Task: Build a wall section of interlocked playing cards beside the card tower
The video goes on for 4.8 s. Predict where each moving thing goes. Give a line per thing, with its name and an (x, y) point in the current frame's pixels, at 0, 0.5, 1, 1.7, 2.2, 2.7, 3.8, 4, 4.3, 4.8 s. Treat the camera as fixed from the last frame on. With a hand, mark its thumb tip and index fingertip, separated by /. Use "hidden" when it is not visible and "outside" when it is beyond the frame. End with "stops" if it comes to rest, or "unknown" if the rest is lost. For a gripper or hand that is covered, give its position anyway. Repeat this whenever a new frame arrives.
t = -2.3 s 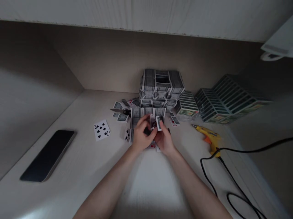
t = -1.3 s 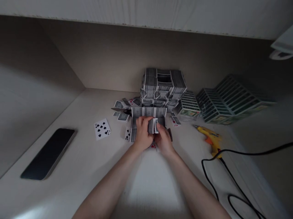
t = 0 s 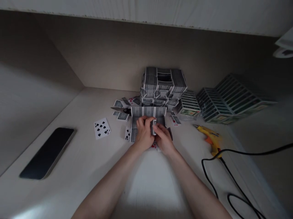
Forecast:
folded grey-backed playing card piece: (154, 127) (156, 128) (160, 129) (160, 124) (159, 120) (158, 122) (155, 122) stops
left hand: (150, 132)/(155, 120) (154, 133)/(158, 121) (150, 124)/(154, 118) (155, 123)/(155, 123) (156, 123)/(154, 118) (156, 129)/(155, 115) (149, 128)/(153, 114) stops
right hand: (154, 127)/(155, 126) (155, 128)/(154, 126) (154, 129)/(157, 120) (153, 129)/(162, 116) (165, 124)/(170, 115) (166, 123)/(165, 116) (158, 125)/(159, 122) (157, 125)/(159, 123) (157, 125)/(158, 123) (157, 126)/(159, 126)

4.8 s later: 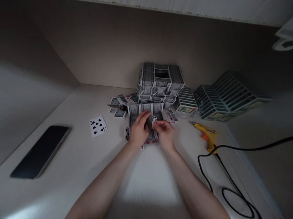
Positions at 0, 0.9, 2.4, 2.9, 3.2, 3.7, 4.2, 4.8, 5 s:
left hand: (145, 126)/(152, 114) (144, 126)/(151, 113) (153, 122)/(150, 128) (149, 120)/(148, 125) (147, 117)/(146, 125) (149, 118)/(147, 127) (148, 117)/(148, 126) (152, 125)/(147, 133) (150, 127)/(145, 136)
right hand: (154, 123)/(157, 123) (151, 125)/(153, 121) (157, 122)/(154, 129) (151, 126)/(150, 124) (152, 124)/(152, 124) (156, 123)/(154, 123) (157, 122)/(154, 121) (158, 123)/(157, 118) (157, 123)/(156, 117)

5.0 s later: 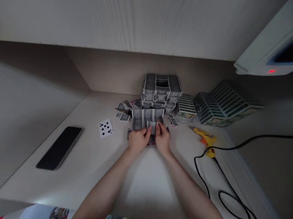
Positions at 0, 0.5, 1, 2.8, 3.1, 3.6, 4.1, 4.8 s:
pair of spade playing cards: (106, 128) (108, 123) (106, 120) (146, 126) (149, 127) stops
left hand: (151, 129)/(146, 138) (114, 123)/(105, 119) (109, 124)/(109, 116) (139, 124)/(141, 127) (141, 126)/(145, 129) (147, 126)/(146, 123) (144, 122)/(145, 125) (147, 125)/(146, 128)
right hand: (158, 126)/(157, 121) (157, 127)/(155, 124) (156, 128)/(154, 126) (151, 130)/(155, 121) (155, 128)/(156, 121) (152, 126)/(153, 125) (156, 125)/(155, 123) (156, 124)/(155, 126)

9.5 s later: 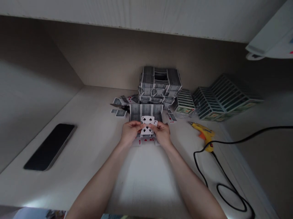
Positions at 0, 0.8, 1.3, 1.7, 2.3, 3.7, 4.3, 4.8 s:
left hand: (147, 124)/(143, 126) (143, 120)/(142, 127) (144, 122)/(144, 126) (142, 121)/(141, 127) (142, 122)/(139, 129) (143, 122)/(138, 130) (141, 122)/(138, 130) (140, 121)/(137, 129)
right hand: (149, 125)/(149, 124) (148, 125)/(148, 125) (149, 125)/(149, 124) (145, 126)/(146, 125) (146, 126)/(148, 127) (145, 127)/(147, 127) (144, 129)/(147, 127) (145, 127)/(146, 129)

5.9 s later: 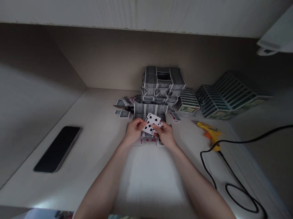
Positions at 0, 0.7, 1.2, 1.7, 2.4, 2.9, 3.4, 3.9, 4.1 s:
pair of spade playing cards: (152, 124) (154, 123) (154, 121) (154, 120) (162, 124) (155, 121) (162, 123) (155, 121) (156, 122)
left hand: (147, 123)/(144, 127) (149, 122)/(147, 125) (148, 122)/(147, 123) (147, 123)/(147, 123) (153, 131)/(161, 129) (147, 124)/(148, 121) (154, 131)/(160, 128) (149, 126)/(151, 120) (149, 126)/(151, 121)
right hand: (152, 125)/(153, 126) (155, 122)/(156, 126) (158, 123)/(156, 121) (157, 124)/(155, 120) (159, 125)/(158, 123) (158, 123)/(157, 118) stops

